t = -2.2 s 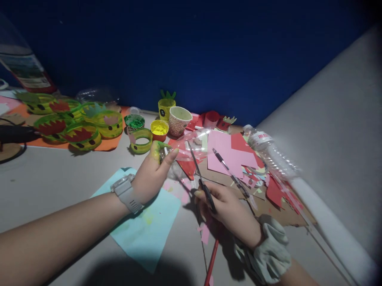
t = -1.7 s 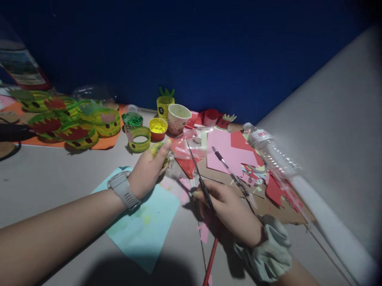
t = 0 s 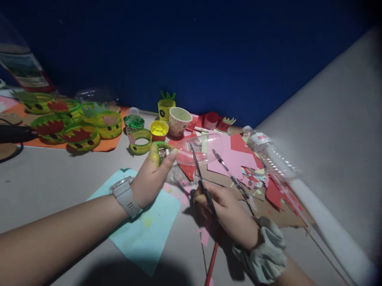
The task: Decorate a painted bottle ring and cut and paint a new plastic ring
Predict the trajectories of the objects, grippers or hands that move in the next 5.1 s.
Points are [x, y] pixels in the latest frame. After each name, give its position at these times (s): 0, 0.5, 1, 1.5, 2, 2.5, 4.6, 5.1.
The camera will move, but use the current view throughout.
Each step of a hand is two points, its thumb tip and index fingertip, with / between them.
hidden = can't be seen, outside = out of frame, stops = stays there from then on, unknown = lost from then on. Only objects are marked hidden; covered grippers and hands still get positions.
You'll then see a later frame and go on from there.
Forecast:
black-handled scissors: [202, 181] [202, 182] [194, 185] [194, 184] [195, 183] [194, 185] [194, 180] [194, 181]
clear plastic bottle top with neck: [181, 155] [181, 157] [179, 154] [177, 151] [177, 151] [175, 151] hidden [172, 147]
right hand: [192, 194]/[200, 204] [199, 190]/[204, 205] [187, 196]/[187, 202] [182, 197]/[184, 202] [182, 196]/[184, 200] [184, 193]/[187, 204] [186, 189]/[192, 204] [185, 193]/[191, 205]

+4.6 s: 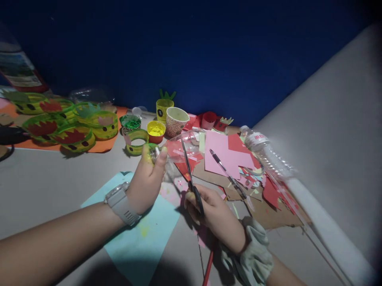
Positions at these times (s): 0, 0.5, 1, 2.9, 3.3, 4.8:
right hand: [183, 191]/[190, 206] [183, 195]/[189, 206] [184, 198]/[190, 205] [193, 194]/[189, 200] [195, 194]/[185, 197] [192, 192]/[196, 208]

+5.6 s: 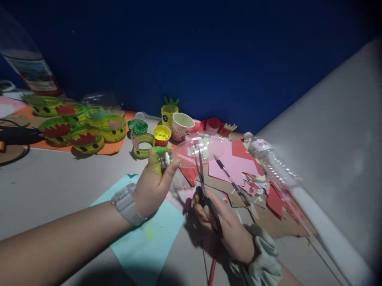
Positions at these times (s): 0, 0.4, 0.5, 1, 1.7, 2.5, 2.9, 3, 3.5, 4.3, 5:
black-handled scissors: [202, 186] [204, 184] [203, 184] [201, 184] [201, 183] [202, 181] [202, 182] [203, 182] [204, 181] [207, 182] [206, 179]
clear plastic bottle top with neck: [180, 156] [182, 159] [182, 160] [181, 159] [179, 156] [182, 158] [181, 160] [182, 159] [184, 161] [187, 163] [187, 165]
clear plastic ring: hidden hidden hidden hidden hidden hidden hidden hidden hidden [218, 147] [215, 134]
left hand: [177, 159]/[170, 149] [180, 165]/[173, 156] [180, 165]/[173, 155] [178, 163]/[172, 151] [177, 162]/[174, 149] [179, 165]/[173, 154] [179, 165]/[174, 154] [179, 165]/[174, 153] [180, 168]/[176, 157] [182, 169]/[177, 157] [183, 171]/[178, 158]

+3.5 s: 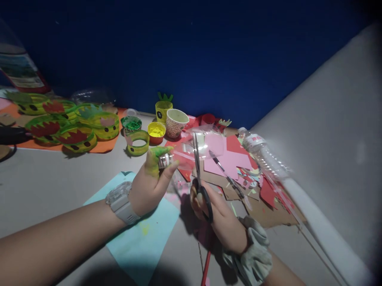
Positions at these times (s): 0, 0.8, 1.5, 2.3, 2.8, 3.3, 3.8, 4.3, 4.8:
black-handled scissors: [199, 177] [201, 177] [201, 175] [207, 169] [199, 175] [206, 171] [216, 165] [218, 167] [228, 165]
clear plastic bottle top with neck: [178, 157] [181, 159] [181, 161] [178, 155] [168, 145] [176, 146] [182, 154] [192, 175] [199, 173]
clear plastic ring: hidden [211, 142] [207, 130] [216, 129] [189, 132] [189, 139] [189, 143] [200, 171] [207, 173]
left hand: [174, 165]/[170, 154] [176, 165]/[171, 153] [177, 168]/[172, 155] [174, 162]/[171, 152] [163, 150]/[170, 140] [172, 144]/[182, 148] [183, 158]/[184, 160] [189, 184]/[185, 177] [192, 186]/[187, 162]
right hand: [197, 191]/[195, 203] [198, 191]/[196, 204] [198, 191]/[195, 203] [205, 185]/[199, 196] [199, 186]/[200, 202] [214, 185]/[207, 200] [216, 177]/[205, 186] [202, 183]/[208, 165] [208, 182]/[211, 159]

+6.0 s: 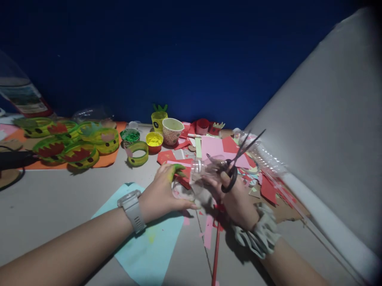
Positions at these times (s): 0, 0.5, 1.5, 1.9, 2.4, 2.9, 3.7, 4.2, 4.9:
black-handled scissors: [233, 162] [188, 100] [204, 167] [198, 180] [202, 175] [208, 167] [205, 172] [199, 173] [206, 170]
clear plastic bottle top with neck: [207, 169] [184, 114] hidden hidden hidden hidden hidden hidden hidden
clear plastic ring: [186, 183] [184, 177] [181, 177] [179, 182] [183, 190] [187, 189] [184, 180] [181, 178] [184, 172]
left hand: [201, 206]/[188, 174] [199, 196]/[186, 165] [197, 194]/[182, 171] [193, 189]/[183, 182] [201, 212]/[189, 172] [199, 208]/[186, 156] [192, 191]/[186, 161] [194, 184]/[188, 162] [194, 189]/[181, 155]
right hand: [219, 168]/[214, 160] [182, 117]/[187, 112] [192, 183]/[191, 171] [193, 192]/[192, 188] [193, 188]/[193, 183] [196, 180]/[193, 170] [192, 190]/[196, 180] [194, 186]/[201, 183] [196, 185]/[193, 166]

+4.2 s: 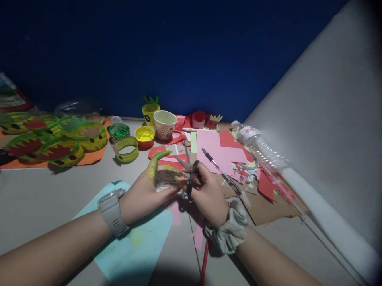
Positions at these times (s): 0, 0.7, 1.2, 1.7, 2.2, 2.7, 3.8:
black-handled scissors: [191, 171] [198, 167] [195, 168] [200, 164] [188, 181] [185, 178] [190, 174]
clear plastic ring: [171, 176] [174, 170] [174, 173] [166, 177] [162, 169] [161, 169] [160, 165]
left hand: [184, 183]/[179, 159] [183, 188]/[170, 151] [185, 195]/[170, 155] [185, 191]/[167, 157] [180, 183]/[156, 151] [179, 182]/[153, 154] [176, 177]/[157, 150]
right hand: [186, 184]/[193, 181] [187, 183]/[185, 163] [182, 186]/[188, 180] [193, 171]/[181, 175] [177, 193]/[183, 199] [180, 186]/[189, 202] [182, 179]/[187, 192]

